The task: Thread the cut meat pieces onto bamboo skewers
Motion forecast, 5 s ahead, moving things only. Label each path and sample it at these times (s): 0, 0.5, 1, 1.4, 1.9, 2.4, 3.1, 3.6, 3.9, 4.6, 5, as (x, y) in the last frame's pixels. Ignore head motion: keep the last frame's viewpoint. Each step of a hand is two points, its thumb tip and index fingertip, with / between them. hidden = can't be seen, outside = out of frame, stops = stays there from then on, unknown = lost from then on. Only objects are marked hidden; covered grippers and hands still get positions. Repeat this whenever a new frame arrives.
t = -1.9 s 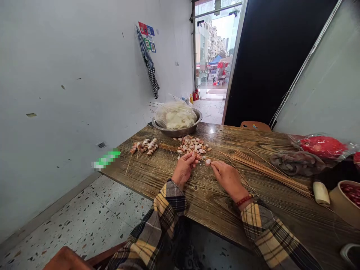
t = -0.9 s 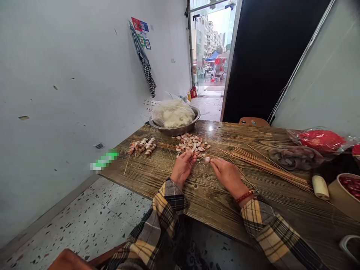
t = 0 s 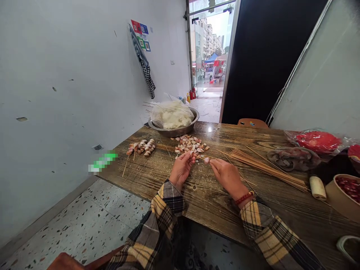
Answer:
left hand: (192, 153)/(193, 154) (192, 153)/(193, 153) (194, 154)/(194, 154) (192, 153)/(191, 154) (191, 153)/(191, 153) (191, 154)/(191, 152) (192, 153)/(190, 151) (194, 154)/(191, 151) (195, 154)/(193, 152) (199, 155)/(198, 154) (197, 154)/(201, 155)
right hand: (211, 165)/(209, 165) (211, 165)/(209, 165) (211, 165)/(210, 166) (210, 165)/(209, 166) (210, 165)/(209, 166) (209, 166)/(208, 167) (209, 166)/(207, 167) (209, 166)/(206, 167) (209, 167)/(207, 168) (206, 164)/(203, 166) (205, 162)/(202, 164)

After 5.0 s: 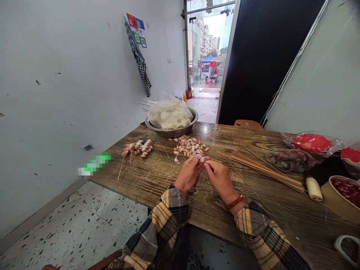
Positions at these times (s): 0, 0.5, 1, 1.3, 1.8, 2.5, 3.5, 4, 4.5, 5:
bamboo skewer with meat pieces: (204, 162) (202, 163) (200, 163) (199, 162) (202, 164) (202, 165) (201, 166) (212, 158) (211, 161) (209, 161)
cut meat piece: (200, 157) (197, 157) (197, 157) (196, 156) (200, 158) (199, 156) (199, 160) (209, 152) (208, 155) (206, 156)
left hand: (198, 156)/(203, 157) (199, 157)/(200, 157) (197, 156)/(200, 157) (197, 156)/(199, 157) (201, 157)/(202, 159) (194, 152)/(200, 154) (200, 156)/(202, 157) (185, 153)/(185, 153) (178, 160)/(177, 161) (180, 160)/(179, 159)
right hand: (206, 164)/(202, 166) (203, 166)/(201, 171) (199, 165)/(196, 169) (199, 165)/(195, 168) (202, 164)/(196, 167) (202, 167)/(198, 169) (202, 167)/(197, 173) (212, 162)/(208, 164) stops

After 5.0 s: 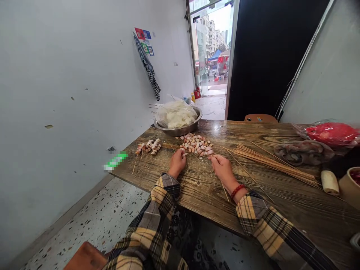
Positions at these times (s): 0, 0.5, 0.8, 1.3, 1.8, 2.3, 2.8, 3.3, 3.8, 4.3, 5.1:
bamboo skewer with meat pieces: (211, 155) (211, 155) (211, 152) (210, 154) (209, 155) (202, 161) stops
cut meat piece: (209, 150) (209, 149) (209, 147) (208, 149) (206, 149) (199, 156) stops
cut meat piece: (185, 153) (187, 163) (201, 151) (200, 151) (197, 148) (193, 151) stops
left hand: (185, 155)/(185, 154) (190, 161)/(188, 162) (201, 149)/(199, 151) (199, 150)/(200, 148) (197, 148)/(198, 147) (191, 146)/(192, 149) (192, 147)/(193, 147) (190, 145)/(191, 147) (190, 147)/(190, 147) (192, 154)/(191, 148) (190, 146)/(193, 145)
right hand: (212, 157)/(208, 160) (211, 156)/(207, 159) (211, 154)/(207, 157) (210, 155)/(207, 159) (209, 157)/(206, 161) (204, 164)/(201, 167) stops

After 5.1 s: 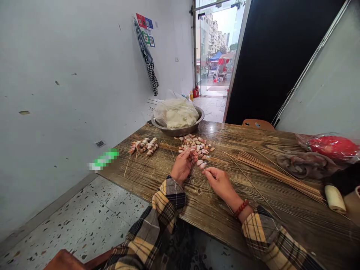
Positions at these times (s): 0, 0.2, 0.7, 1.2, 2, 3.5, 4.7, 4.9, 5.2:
bamboo skewer with meat pieces: (204, 168) (203, 168) (203, 168) (204, 168) (203, 168) (207, 162) (208, 162) (205, 162) (204, 162)
cut meat piece: (194, 154) (194, 153) (193, 154) (193, 154) (194, 155) (203, 154) (205, 156) (202, 154) (201, 153)
left hand: (192, 150)/(195, 149) (192, 150)/(194, 150) (192, 151)/(193, 151) (193, 152)/(194, 151) (192, 149)/(196, 152) (207, 158)/(208, 160) (204, 155)/(206, 156) (199, 151)/(204, 156) (200, 152)/(204, 155)
right hand: (206, 172)/(202, 174) (206, 172)/(202, 175) (206, 172)/(202, 175) (206, 173)/(202, 176) (205, 173)/(201, 176) (207, 165)/(203, 167) (207, 162)/(205, 167) (205, 163)/(203, 169) (203, 164)/(201, 169)

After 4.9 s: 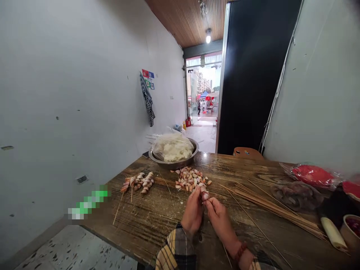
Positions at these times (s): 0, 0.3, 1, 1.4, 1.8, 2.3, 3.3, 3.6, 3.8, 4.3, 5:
bamboo skewer with meat pieces: (206, 200) (205, 200) (209, 203) (208, 202) (206, 206) (212, 199) (215, 195) (215, 196) (213, 197) (207, 200) (207, 203)
cut meat piece: (202, 191) (202, 190) (206, 195) (205, 193) (202, 195) (209, 191) (212, 185) (212, 186) (210, 187) (203, 191) (202, 193)
cut meat piece: hidden hidden hidden hidden hidden hidden (203, 186) (204, 187) (197, 185) stops
right hand: (206, 202)/(205, 209) (205, 202)/(202, 209) (209, 206)/(203, 212) (210, 206)/(205, 212) (208, 210)/(204, 216) (214, 203)/(209, 207) (217, 197)/(213, 203) (216, 198)/(213, 204) (215, 200)/(211, 206) (210, 205)/(207, 211) (210, 207)/(206, 212)

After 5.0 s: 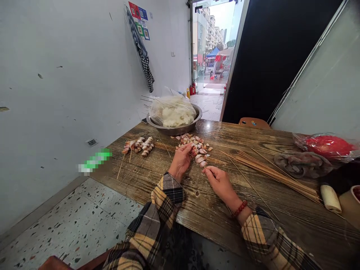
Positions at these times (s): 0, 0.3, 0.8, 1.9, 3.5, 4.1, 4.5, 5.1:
bamboo skewer with meat pieces: (204, 166) (203, 166) (203, 165) (204, 165) (213, 160) (205, 163) (203, 164) (203, 166)
cut meat piece: (199, 157) (199, 157) (199, 157) (200, 158) (211, 152) (202, 156) (199, 158) (199, 160)
cut meat piece: (193, 149) (193, 149) (193, 149) (193, 151) (210, 149) (200, 153) (198, 155) (198, 158)
left hand: (193, 146)/(193, 144) (193, 145)/(193, 144) (193, 145)/(193, 145) (193, 146)/(192, 147) (198, 157)/(198, 154) (190, 147)/(188, 146) (191, 148)/(188, 146) (191, 147)/(191, 148)
right hand: (206, 170)/(202, 174) (206, 170)/(202, 173) (206, 170)/(202, 173) (206, 170)/(202, 174) (214, 162)/(209, 165) (208, 169)/(203, 171) (206, 169)/(201, 173) (206, 171)/(202, 174)

